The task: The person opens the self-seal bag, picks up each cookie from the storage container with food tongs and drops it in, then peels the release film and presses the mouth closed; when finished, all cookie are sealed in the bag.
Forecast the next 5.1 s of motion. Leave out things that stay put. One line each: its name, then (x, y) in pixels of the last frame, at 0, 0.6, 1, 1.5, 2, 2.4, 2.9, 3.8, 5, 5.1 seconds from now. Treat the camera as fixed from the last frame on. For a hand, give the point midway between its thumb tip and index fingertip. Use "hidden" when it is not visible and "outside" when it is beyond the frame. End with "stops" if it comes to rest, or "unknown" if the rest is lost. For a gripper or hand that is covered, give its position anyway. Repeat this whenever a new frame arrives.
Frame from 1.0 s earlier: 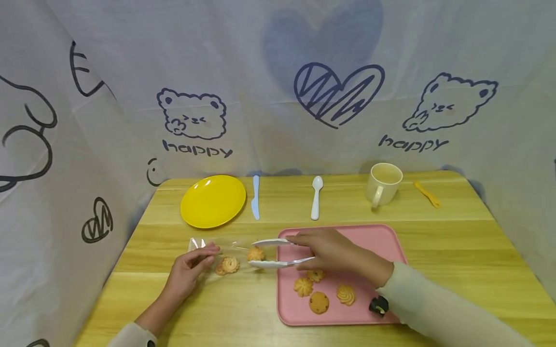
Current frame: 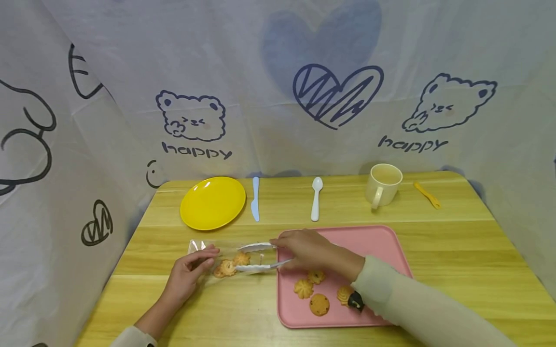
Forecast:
white food tongs: (276, 255) (281, 256) (293, 258) (314, 263) (339, 260) (350, 258) (353, 257) (353, 255) (294, 253) (289, 254)
round chocolate chip cookie: (321, 253) (321, 253) (321, 253) (321, 253) (321, 253) (321, 253) (321, 253) (321, 252) (260, 255) (254, 256)
right hand: (273, 251) (281, 250) (292, 255) (313, 259) (337, 258) (346, 256) (350, 255) (349, 253) (291, 250) (286, 250)

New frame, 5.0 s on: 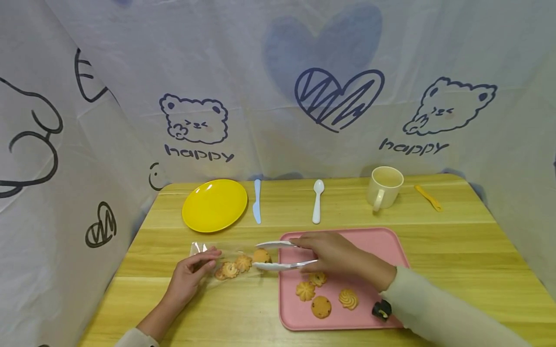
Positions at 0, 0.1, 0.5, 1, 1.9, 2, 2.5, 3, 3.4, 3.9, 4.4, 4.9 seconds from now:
white food tongs: (295, 254) (291, 255) (275, 257) (264, 260) (281, 259) (285, 259) (306, 262) (327, 269) (343, 275) (353, 279) stops
round chocolate chip cookie: (261, 256) (256, 257) (241, 260) (232, 264) stops
right hand: (292, 252) (287, 252) (272, 253) (263, 256) (280, 254) (285, 255) (306, 258) (327, 265) (341, 272) (349, 276) (351, 275) (350, 271)

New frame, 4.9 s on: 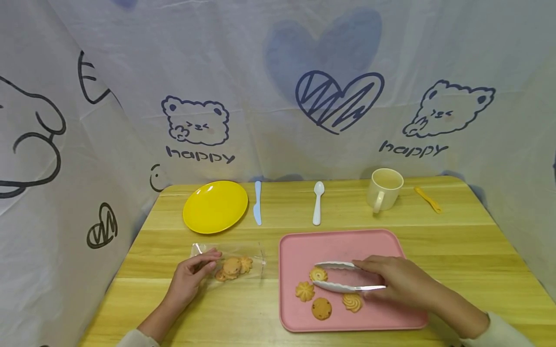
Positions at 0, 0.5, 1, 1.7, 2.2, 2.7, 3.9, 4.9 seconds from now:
white food tongs: (355, 278) (350, 272) (325, 262) (292, 258) (276, 256) (271, 260) (296, 263) (357, 289)
pale ring swirl cookie: (319, 276) (313, 269) (289, 262) (257, 260) (241, 258) stops
right hand: (350, 272) (344, 267) (322, 258) (289, 254) (273, 251) (269, 254) (297, 259) (356, 285)

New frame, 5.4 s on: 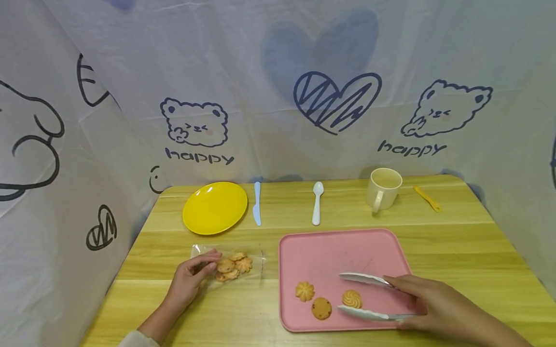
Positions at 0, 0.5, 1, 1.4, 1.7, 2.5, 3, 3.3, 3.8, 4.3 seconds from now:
white food tongs: (382, 299) (391, 301) (390, 300) (388, 299) (382, 292) (332, 265) (301, 261) (288, 257) (272, 259) (267, 262)
golden spiral cookie: (352, 300) (352, 300) (351, 294) (350, 292) (343, 286) (297, 264) (266, 262) (253, 259) (238, 262) (235, 263)
right hand: (379, 294) (387, 298) (386, 297) (385, 295) (378, 286) (330, 261) (297, 256) (284, 253) (270, 253) (265, 256)

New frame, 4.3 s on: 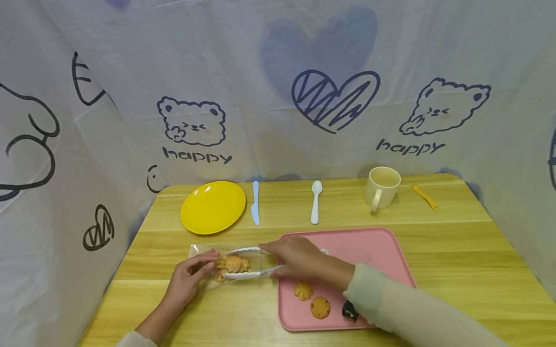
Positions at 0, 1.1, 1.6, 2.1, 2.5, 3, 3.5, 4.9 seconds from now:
white food tongs: (265, 261) (297, 263) (313, 273) (330, 285) (348, 301) (359, 307) stops
right hand: (263, 255) (297, 258) (312, 269) (329, 281) (344, 294) (355, 302) (357, 301) (358, 297)

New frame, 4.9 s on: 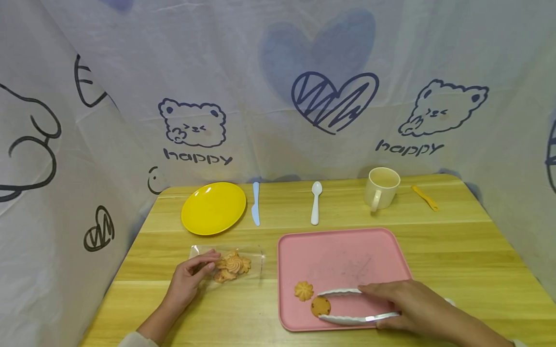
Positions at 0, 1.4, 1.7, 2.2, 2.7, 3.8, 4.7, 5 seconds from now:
white food tongs: (362, 306) (294, 256) (280, 255) (268, 260) (269, 261) (314, 274) (344, 293) (344, 293)
round chocolate chip cookie: (321, 307) (256, 257) (242, 257) (229, 262) stops
right hand: (358, 297) (292, 253) (278, 251) (266, 255) (268, 255) (313, 269) (340, 286) (340, 285)

